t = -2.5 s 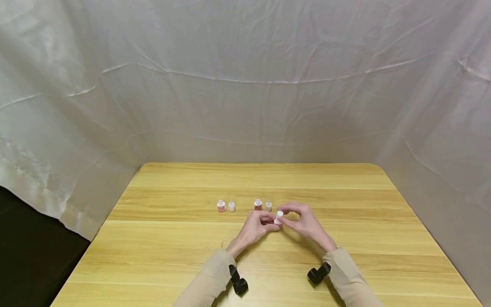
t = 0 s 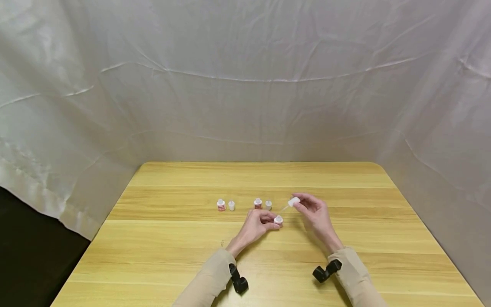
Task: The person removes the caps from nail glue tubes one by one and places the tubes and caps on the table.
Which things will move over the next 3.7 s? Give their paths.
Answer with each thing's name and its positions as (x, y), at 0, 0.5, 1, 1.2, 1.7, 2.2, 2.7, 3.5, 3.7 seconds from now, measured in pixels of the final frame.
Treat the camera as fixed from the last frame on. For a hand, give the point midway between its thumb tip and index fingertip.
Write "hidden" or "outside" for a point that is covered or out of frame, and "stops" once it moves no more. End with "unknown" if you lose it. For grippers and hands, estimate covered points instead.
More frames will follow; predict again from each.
small nail glue bottle with pink label: (278, 222) (279, 222) (279, 222) (279, 222) (278, 222) (283, 220) (288, 216) (292, 211) hidden
white glue cap with brush: (294, 201) (298, 201) (296, 201) (297, 202) (298, 202) (302, 199) (306, 200) (308, 204) (308, 205)
left hand: (281, 224) (281, 224) (281, 224) (281, 224) (281, 224) (286, 222) (292, 219) (295, 212) unknown
right hand: (294, 201) (300, 201) (298, 201) (298, 201) (299, 202) (304, 200) (307, 201) (308, 206) (308, 206)

